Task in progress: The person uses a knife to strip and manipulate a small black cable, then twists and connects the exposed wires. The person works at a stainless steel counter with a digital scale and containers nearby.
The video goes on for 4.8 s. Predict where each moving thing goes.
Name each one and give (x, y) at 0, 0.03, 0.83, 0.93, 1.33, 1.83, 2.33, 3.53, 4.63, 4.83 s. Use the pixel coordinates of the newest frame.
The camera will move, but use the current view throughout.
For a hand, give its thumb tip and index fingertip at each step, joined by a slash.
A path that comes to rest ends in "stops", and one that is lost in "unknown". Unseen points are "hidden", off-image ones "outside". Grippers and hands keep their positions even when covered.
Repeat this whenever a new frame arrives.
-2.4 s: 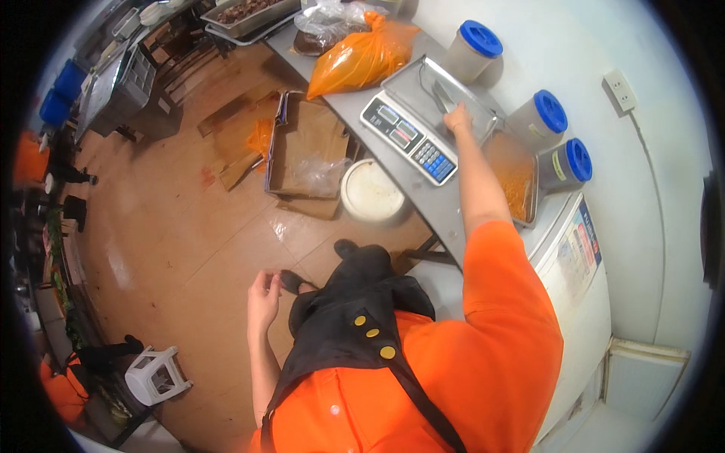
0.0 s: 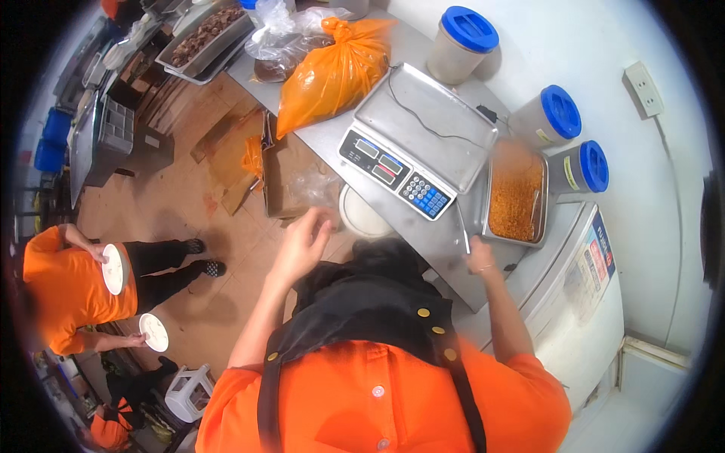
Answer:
kitchen knife with steel handle: (463, 230) (463, 231) (446, 237) stops
thin black power cable: (428, 128) (428, 128) (344, 101) (340, 108) (303, 125) (242, 201) (255, 199) (436, 128) stops
left hand: (332, 228)/(330, 217) (329, 225)/(328, 214) (292, 174)/(288, 154) (296, 155)/(290, 134) (250, 181)/(246, 177) (200, 266)/(198, 243) (210, 271)/(210, 256) (345, 215)/(344, 212) (238, 307)/(239, 305) (227, 321)/(225, 319)
right hand: (471, 255)/(477, 248) (466, 254)/(473, 248) (348, 100)/(346, 99) (345, 110)/(339, 107) (302, 128)/(296, 121) (242, 216)/(234, 209) (258, 234)/(255, 230) (377, 222)/(371, 220) (357, 267)/(356, 271) (349, 298)/(348, 299)

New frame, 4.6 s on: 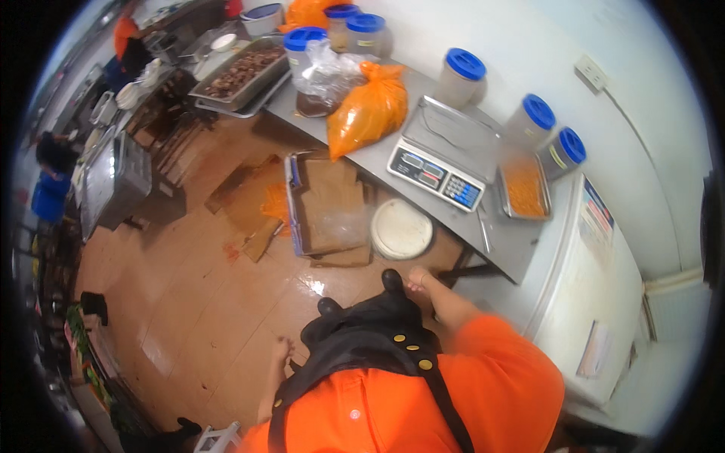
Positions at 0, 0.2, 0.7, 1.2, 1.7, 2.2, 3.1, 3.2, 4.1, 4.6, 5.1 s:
thin black power cable: (444, 137) (444, 137) (444, 137) (444, 137) (444, 137) (444, 137) (444, 137) (444, 137) (444, 137) (444, 137) (445, 117)
blue record book: (594, 349) (594, 349) (594, 349) (594, 349) (594, 349) (594, 349) (592, 347) (599, 354) (607, 355) stops
left hand: (291, 336)/(290, 336) (275, 356)/(271, 355) (310, 302)/(305, 287) (324, 340)/(319, 333) (425, 382)/(422, 376) (562, 390)/(562, 383) (580, 379)/(579, 376) (583, 377)/(582, 375) (577, 387)/(580, 377) (493, 384)/(494, 375) (383, 364)/(382, 356)
right hand: (409, 277)/(407, 282) (407, 306)/(404, 309) (412, 340)/(410, 341) (424, 394)/(422, 393) (425, 444)/(419, 444) (578, 407)/(578, 404) (597, 367)/(603, 362) (597, 367)/(602, 361) (614, 364)/(613, 359) (594, 294)/(590, 291) (422, 122)/(431, 120)

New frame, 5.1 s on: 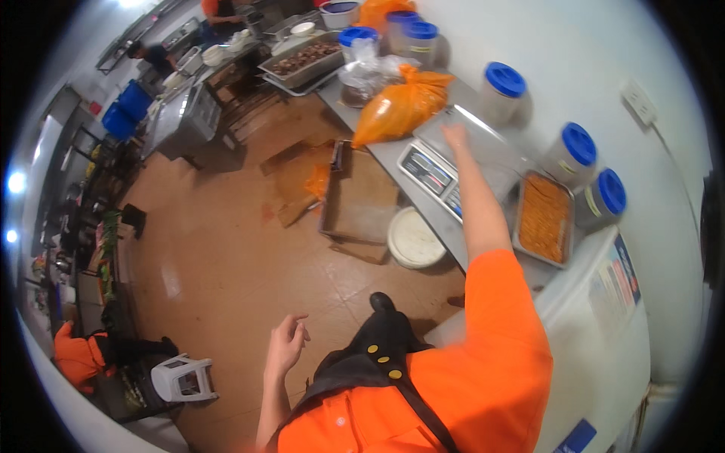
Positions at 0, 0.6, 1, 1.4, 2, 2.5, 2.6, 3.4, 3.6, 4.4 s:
kitchen knife with steel handle: (478, 254) (478, 254) (477, 246) (471, 274) (436, 162) (411, 144) (412, 145) (409, 142) (364, 159) (367, 158)
thin black power cable: (462, 129) (447, 191) (451, 206) (439, 182) (403, 166) (372, 153) (374, 154) (380, 136) (383, 136) (379, 143)
left hand: (300, 327)/(305, 321) (343, 212)/(361, 230) (394, 226)/(400, 221) (420, 200)/(437, 184) (378, 165)/(399, 147) (350, 140)/(356, 127) (352, 140)/(357, 127) (349, 131)/(361, 125) (346, 138)/(359, 123) (334, 139)/(352, 123)
right hand: (435, 129)/(448, 130) (370, 217)/(369, 216) (475, 238)/(482, 238) (469, 277)/(476, 275) (398, 158)/(395, 165) (368, 136)/(362, 147) (368, 138)/(362, 149) (372, 134)/(383, 124) (345, 151)/(377, 120) (342, 156)/(360, 122)

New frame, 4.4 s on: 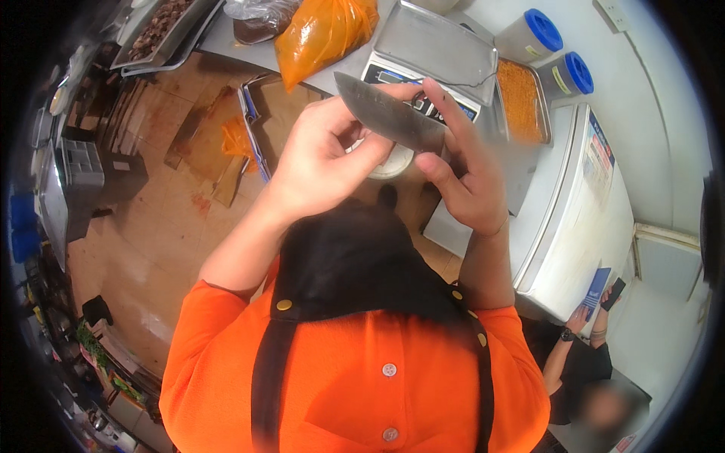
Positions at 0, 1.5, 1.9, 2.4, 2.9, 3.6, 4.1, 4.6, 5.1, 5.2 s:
kitchen knife with steel handle: (399, 122) (444, 123) (430, 144) (501, 164) (482, 113) (418, 123) (459, 140) (423, 154) (442, 158) (454, 167)
thin black power cable: (421, 100) (421, 118) (407, 145) (419, 139) (407, 109) (416, 102) (430, 102) (399, 122) (408, 148) (415, 150)
left hand: (390, 133)/(412, 94) (410, 122)/(410, 97) (406, 147)/(403, 135) (402, 154)/(393, 146) (408, 152)/(400, 150) (393, 153)/(388, 149) (412, 146)/(406, 140) (391, 165)/(388, 161) (406, 188)/(400, 187) (409, 191)/(405, 190)
right hand: (417, 161)/(428, 90) (446, 158)/(421, 112) (444, 193)/(405, 139) (447, 244)/(439, 153) (433, 149)/(436, 138) (411, 156)/(420, 151) (434, 142)/(437, 152) (403, 160)/(413, 160) (421, 179)/(423, 184) (427, 183)/(429, 188)

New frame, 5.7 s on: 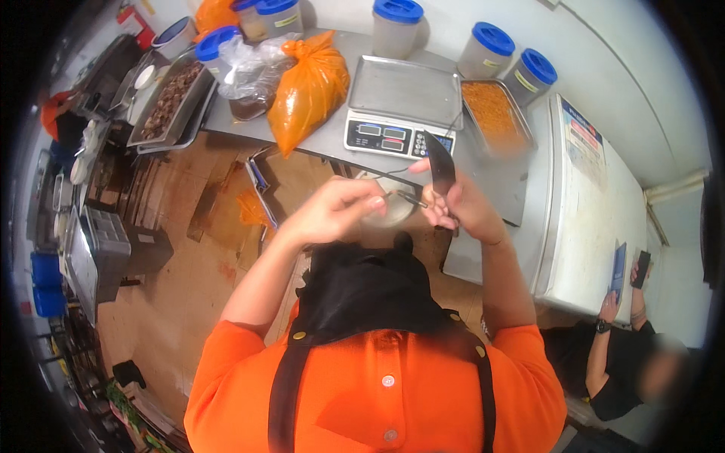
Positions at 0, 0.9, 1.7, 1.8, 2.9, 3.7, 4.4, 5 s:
kitchen knife with steel handle: (442, 172) (427, 180) (383, 212) (382, 212) (404, 208) (381, 220) (372, 209) (367, 200)
thin black power cable: (391, 173) (387, 183) (414, 185) (416, 183) (377, 164) (376, 173) (381, 175) (382, 175)
left hand: (380, 197)/(378, 208) (404, 216)/(397, 225) (380, 249)/(376, 259) (379, 249)/(376, 259) (386, 239)/(384, 235) (376, 243)/(375, 238) (377, 242)/(374, 239) (373, 237)/(372, 238)
right hand: (439, 180)/(413, 172) (432, 207)/(436, 200) (401, 244)/(415, 239) (401, 245)/(416, 240) (403, 236)/(419, 232) (390, 237)/(409, 230) (388, 238)/(400, 232) (388, 235)/(399, 228)

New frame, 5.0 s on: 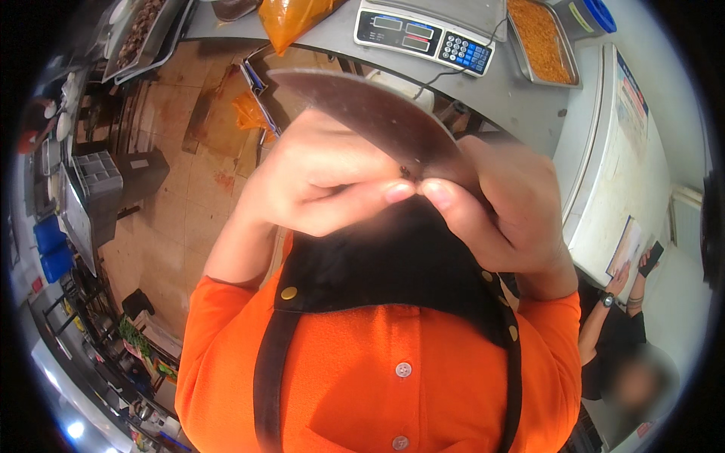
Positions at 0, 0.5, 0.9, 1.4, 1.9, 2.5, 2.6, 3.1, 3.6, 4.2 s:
kitchen knife with steel handle: (397, 127) (398, 115) (388, 101) (382, 103) (399, 105) (426, 109) (427, 107) (399, 115) (418, 110) (392, 103)
thin black power cable: (426, 85) (433, 74) (430, 57) (428, 50) (473, 105) (441, 67) (445, 66) (463, 51) (442, 47) (425, 46)
left hand: (401, 187)/(399, 188) (400, 176)/(400, 176) (393, 164)/(397, 162) (383, 159)/(382, 159) (385, 157)/(369, 159) (393, 153)/(385, 152) (397, 152)/(387, 152) (389, 150)/(369, 158) (393, 148)/(382, 156) (376, 152)/(362, 158)
right hand: (428, 192)/(448, 184) (424, 179)/(443, 169) (422, 167)/(447, 163) (417, 159)/(441, 151) (409, 142)/(423, 141) (426, 144)/(427, 139) (426, 145)/(427, 140) (419, 150)/(436, 150) (424, 160)/(447, 154) (417, 165)/(444, 162)

